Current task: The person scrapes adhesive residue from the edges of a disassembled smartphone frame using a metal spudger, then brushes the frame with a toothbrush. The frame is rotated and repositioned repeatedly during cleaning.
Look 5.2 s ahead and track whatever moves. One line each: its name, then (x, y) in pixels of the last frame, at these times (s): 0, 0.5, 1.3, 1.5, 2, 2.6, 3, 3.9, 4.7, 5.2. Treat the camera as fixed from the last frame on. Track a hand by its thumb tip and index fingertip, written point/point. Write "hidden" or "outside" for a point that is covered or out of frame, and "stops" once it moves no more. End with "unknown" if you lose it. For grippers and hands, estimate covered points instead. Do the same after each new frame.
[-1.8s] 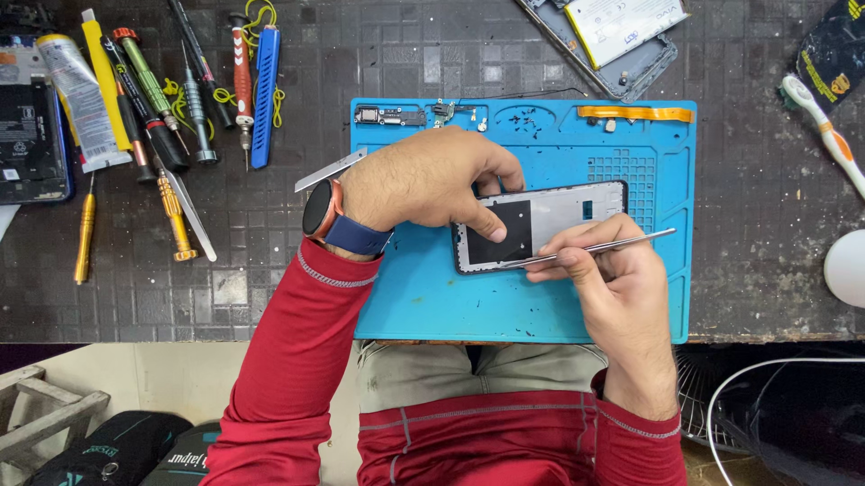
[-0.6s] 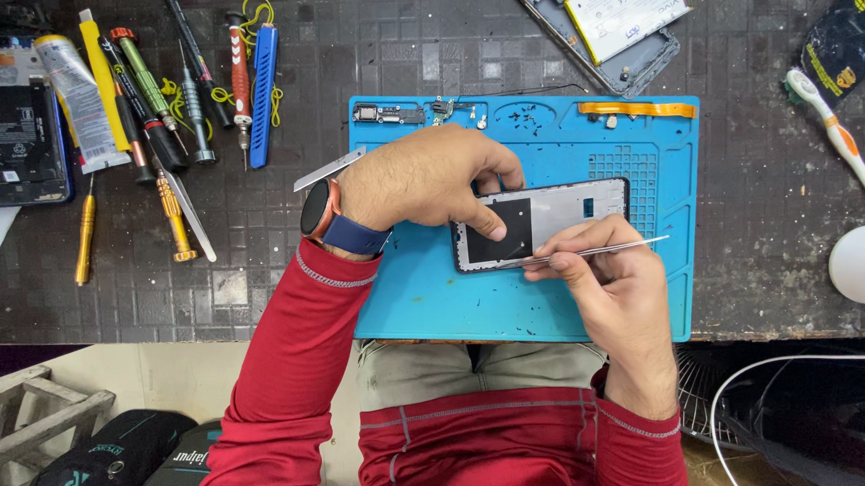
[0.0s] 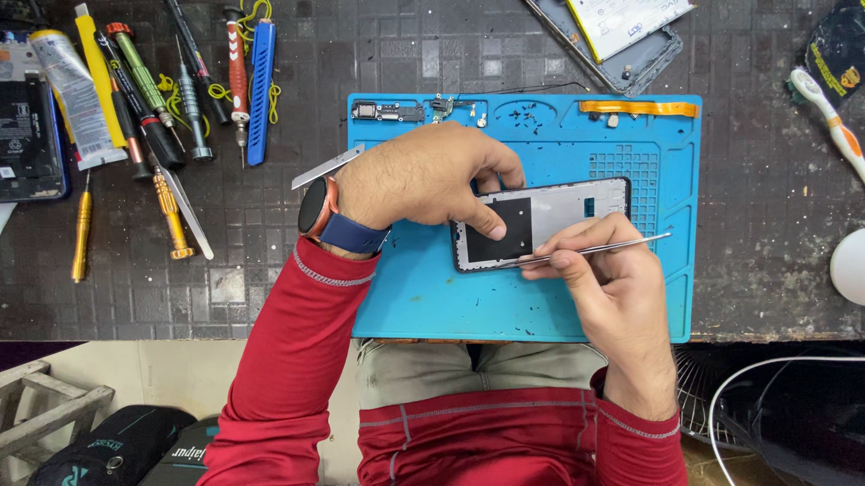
metal tweezers used as a spudger: (587, 250) (582, 252) (581, 252) (587, 249) (579, 251) (589, 250) (589, 248) (598, 241) (622, 244) (613, 249)
left hand: (494, 240)/(512, 186) (493, 239)/(510, 187) (494, 239)/(511, 187) (493, 239)/(510, 187) (493, 238)/(507, 185) (494, 236)/(508, 185) (496, 235)/(510, 184) (499, 235)/(511, 183) (509, 250)/(520, 234) (507, 249)/(508, 235)
right hand: (559, 247)/(568, 249) (552, 250)/(557, 250) (549, 250)/(556, 251) (561, 242)/(572, 248) (547, 249)/(557, 251) (555, 250)/(565, 242) (558, 246)/(564, 244) (578, 236)/(587, 241) (599, 238)/(610, 235) (589, 246)/(599, 238)

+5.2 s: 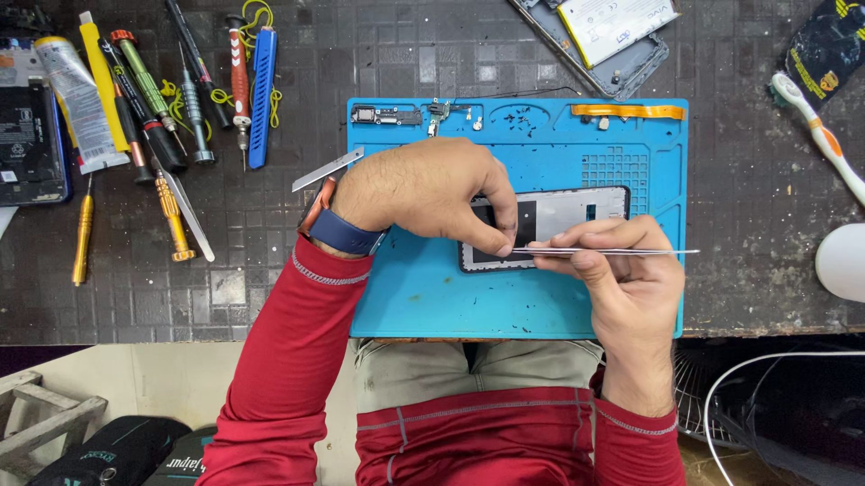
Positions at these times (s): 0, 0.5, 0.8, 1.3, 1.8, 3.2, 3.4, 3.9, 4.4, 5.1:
smartphone mid-frame: (545, 228) (545, 232) (544, 230) (546, 236) (539, 232) (539, 229) (540, 229) (538, 230) (542, 231) (531, 270)
left hand: (500, 253)/(501, 239) (495, 248)/(491, 239) (506, 216)/(488, 221) (504, 155)/(496, 185) (511, 152)/(493, 179) (519, 183)/(503, 183) (521, 186)/(505, 184) (519, 184)/(503, 185) (517, 212)/(507, 192) (508, 245)/(530, 220)
right hand: (581, 248)/(590, 241) (592, 244)/(602, 236) (600, 240)/(608, 234) (598, 241)/(605, 237) (615, 244)/(612, 235) (634, 320)/(631, 292) (624, 315)/(625, 289) (637, 312)/(646, 292) (726, 291)/(756, 279) (787, 74)/(789, 97)

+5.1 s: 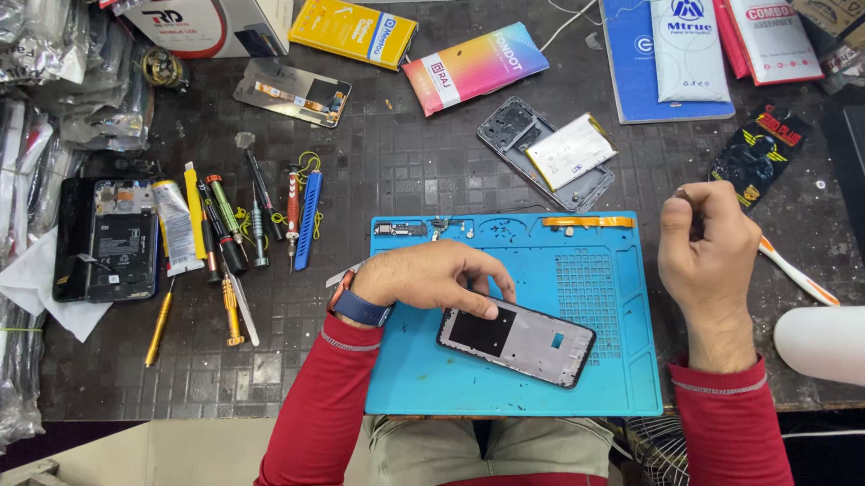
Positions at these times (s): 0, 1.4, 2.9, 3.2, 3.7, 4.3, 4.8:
smartphone mid-frame: (516, 340) (485, 306) (491, 282) (497, 289) (496, 299) (502, 308) (501, 293)
metal tweezers used as a spudger: hidden (671, 264) (720, 214) (708, 198) (703, 200) (703, 192) (686, 312)
left hand: (495, 319)/(513, 302) (508, 252)/(515, 240) (505, 230)/(509, 213) (513, 233)/(514, 220) (516, 261)/(515, 230) (523, 288)/(521, 246) (517, 271)/(511, 233)
right hand: (671, 195)/(681, 209) (694, 187)/(659, 231) (711, 210)/(741, 201) (681, 199)/(719, 183) (681, 198)/(703, 181) (695, 189)/(707, 180) (656, 310)/(688, 298)

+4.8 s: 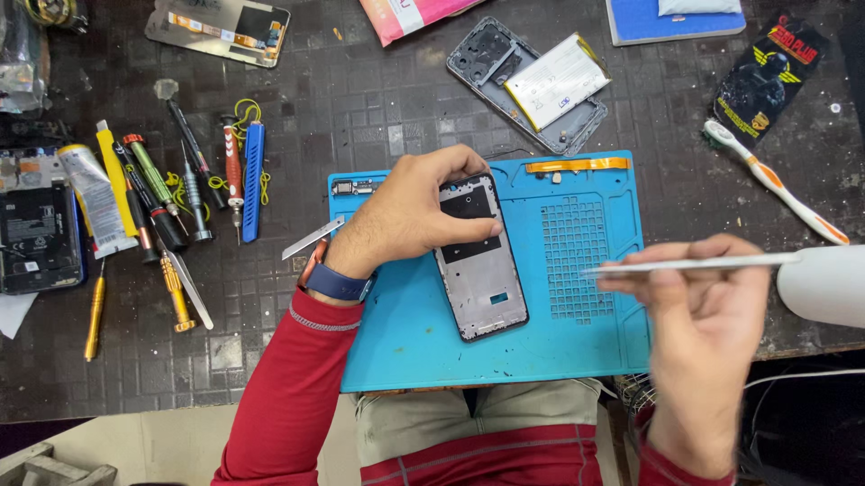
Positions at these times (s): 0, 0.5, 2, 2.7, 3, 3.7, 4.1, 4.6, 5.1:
metal tweezers used as a spudger: (692, 265) (578, 340) (541, 341) (492, 363) (487, 354) (500, 366) (477, 339) (485, 350) (495, 353)
left hand: (495, 228)/(488, 182) (493, 230)/(484, 182) (497, 231)/(479, 180) (491, 230)/(474, 181) (489, 231)/(469, 184) (487, 230)/(465, 184) (490, 233)/(471, 185) stops
right hand: (657, 264)/(696, 248) (546, 341)/(580, 325) (506, 341)/(538, 331) (466, 354)/(475, 339) (466, 347)/(481, 338) (468, 346)/(483, 335) (466, 337)/(481, 332) (477, 353)/(491, 344) (486, 357)/(498, 350)

